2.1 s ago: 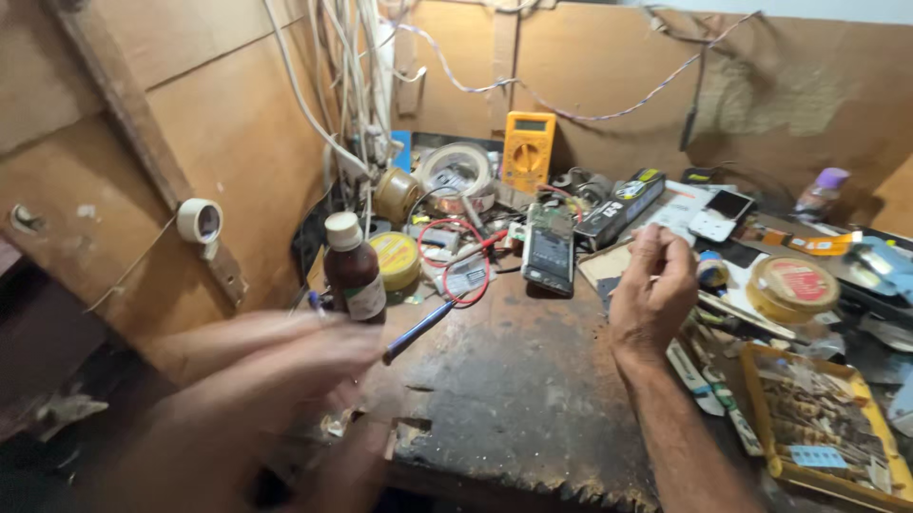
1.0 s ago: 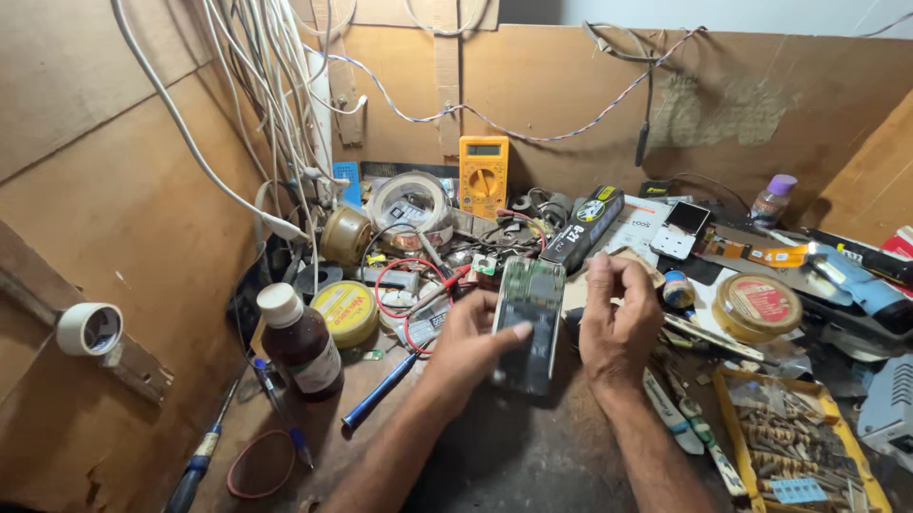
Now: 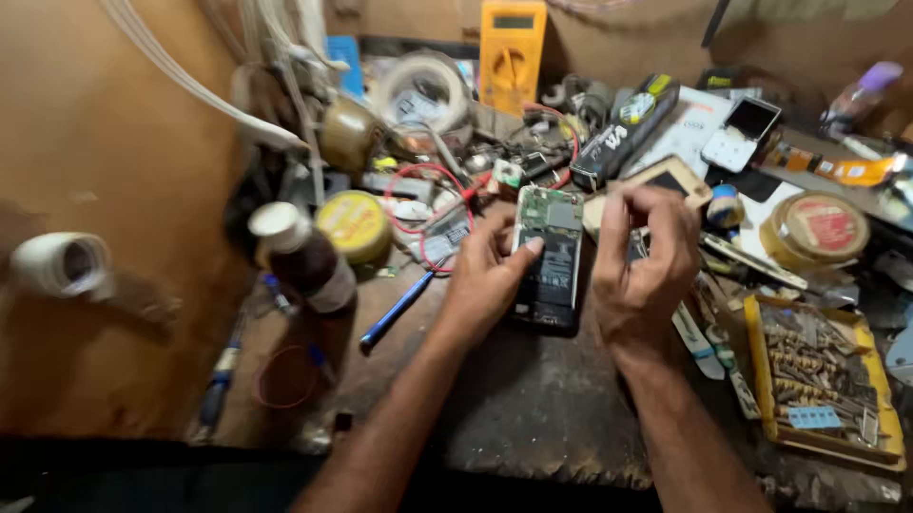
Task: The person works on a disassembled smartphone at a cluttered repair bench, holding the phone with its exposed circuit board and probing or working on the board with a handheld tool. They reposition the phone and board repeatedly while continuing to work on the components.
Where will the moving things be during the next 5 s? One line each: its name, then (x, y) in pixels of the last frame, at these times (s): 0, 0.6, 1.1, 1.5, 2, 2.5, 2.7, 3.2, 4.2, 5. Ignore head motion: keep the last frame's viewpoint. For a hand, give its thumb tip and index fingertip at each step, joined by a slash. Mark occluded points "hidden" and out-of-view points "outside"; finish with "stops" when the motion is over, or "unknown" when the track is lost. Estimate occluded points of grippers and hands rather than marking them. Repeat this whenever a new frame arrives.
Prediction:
right hand: (614, 205)/(618, 207) (585, 223)/(591, 225) (597, 241)/(597, 219) (574, 253)/(571, 228) (557, 272)/(548, 241) (602, 248)/(606, 229) (595, 253)/(603, 235) (591, 255)/(596, 238) (581, 253)/(577, 242) (580, 254)/(575, 240)

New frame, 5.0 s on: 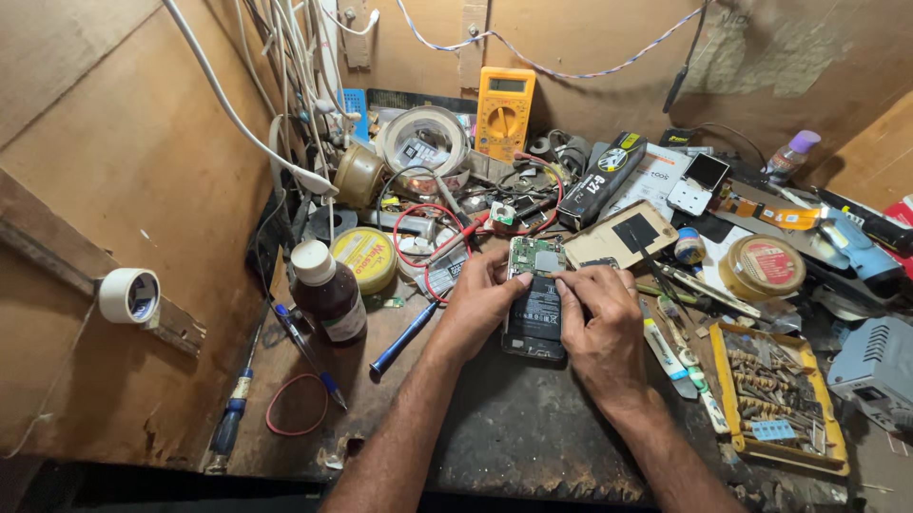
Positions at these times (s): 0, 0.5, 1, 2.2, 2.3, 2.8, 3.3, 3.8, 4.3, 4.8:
right hand: (564, 287)/(560, 275) (567, 272)/(565, 267) (565, 274)/(568, 272) (563, 272)/(563, 268) (565, 268)/(564, 268) (566, 266)/(563, 269) (558, 272)/(558, 265) (551, 273)/(550, 267) (554, 270)/(553, 269) (542, 275)/(537, 262)

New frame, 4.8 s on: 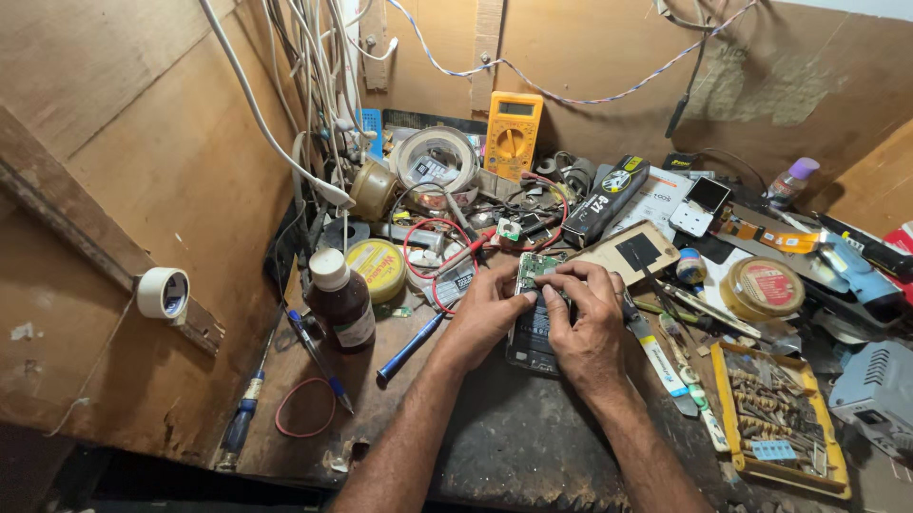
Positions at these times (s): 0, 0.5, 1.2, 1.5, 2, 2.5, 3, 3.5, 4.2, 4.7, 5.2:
opened smartphone with exposed circuit board: (536, 313) (536, 314) (538, 318) (539, 316) (532, 309) (531, 308) (538, 303) (518, 322) (527, 313) (537, 299) (531, 298)
left hand: (535, 300)/(542, 282) (536, 301)/(543, 282) (538, 303)/(543, 285) (538, 300)/(544, 279) (529, 292)/(544, 264) (527, 292)/(540, 266) (525, 288)/(535, 257) (513, 282)/(522, 266) (530, 302)/(536, 263) (554, 324)/(545, 266) (598, 439)/(594, 390)
right hand: (548, 291)/(543, 278) (550, 291)/(548, 282) (555, 289)/(555, 285) (559, 284)/(558, 280) (545, 292)/(545, 267) (544, 295)/(539, 275) (622, 284)/(626, 269) (643, 299)/(650, 292) (632, 299)/(639, 294) (628, 299)/(634, 295) (626, 299)/(630, 294)

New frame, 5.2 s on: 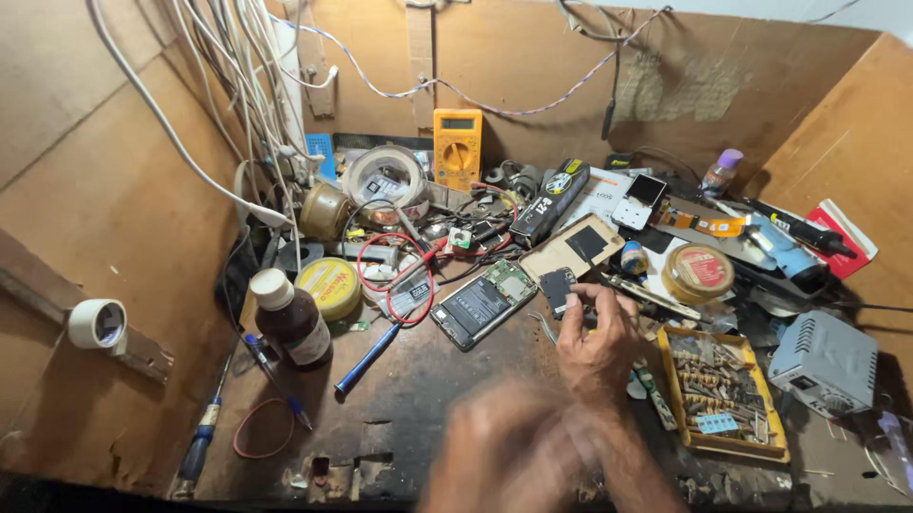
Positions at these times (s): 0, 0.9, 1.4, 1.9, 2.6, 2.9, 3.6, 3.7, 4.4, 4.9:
white and green toothbrush: (645, 376) (645, 376) (645, 376) (648, 357) (653, 332) (586, 328) (584, 350) (583, 351) (549, 319) (528, 307)
right hand: (573, 296)/(577, 290) (556, 301)/(561, 290) (533, 293)/(540, 273) (616, 307)/(629, 312) (642, 331)/(660, 323) (576, 324)/(587, 324) (569, 347)/(588, 333) (571, 346)/(590, 331) (540, 324)/(541, 288) (530, 317)/(523, 299)

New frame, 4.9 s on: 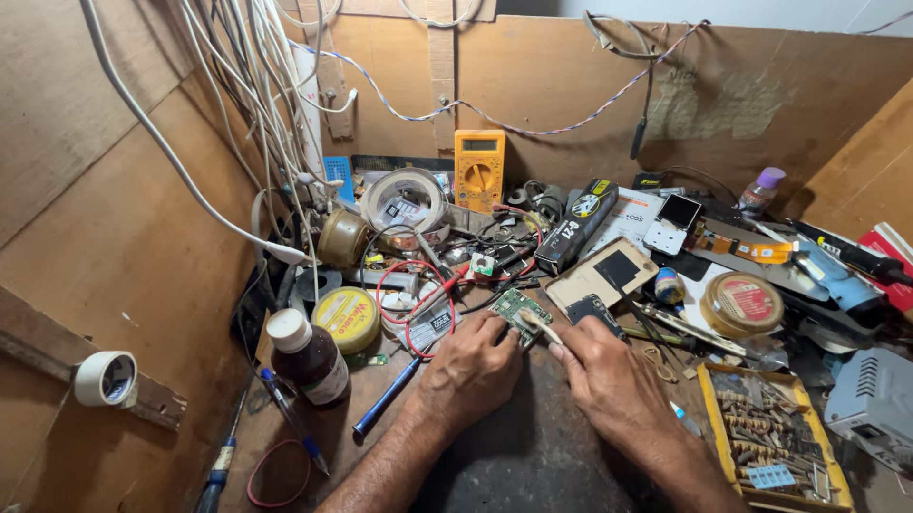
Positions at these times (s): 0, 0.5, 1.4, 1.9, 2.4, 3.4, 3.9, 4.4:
white and green toothbrush: (558, 342) (552, 344) (594, 339) (577, 341) (561, 343) (546, 338) (566, 337) (585, 344)
right hand: (558, 351)/(551, 331) (555, 356)/(518, 315) (582, 357)/(567, 331) (536, 345)/(517, 316) (556, 353)/(542, 326) (536, 345)/(522, 317) (555, 347)/(540, 320) (579, 359)/(567, 331)

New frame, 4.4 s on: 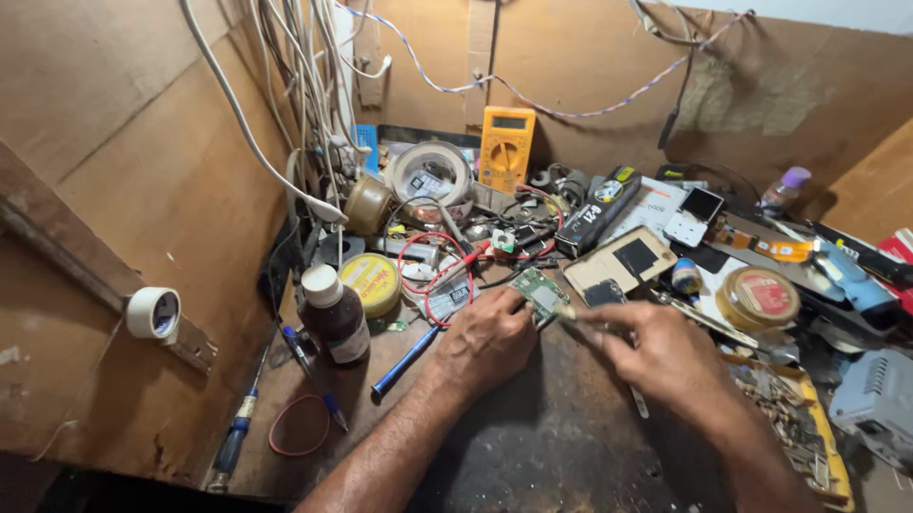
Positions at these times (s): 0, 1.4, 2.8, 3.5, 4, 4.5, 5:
white and green toothbrush: (601, 326) (577, 327) (561, 315) (572, 326) (561, 314) (606, 331) (593, 346)
left hand: (527, 327)/(523, 325) (527, 322)/(527, 315) (541, 337)/(540, 312) stops
right hand: (591, 341)/(581, 314) (567, 333)/(554, 309) (561, 323)/(550, 298) (568, 334)/(557, 309) (560, 323)/(546, 295) (592, 337)/(580, 304) (581, 348)/(565, 322)

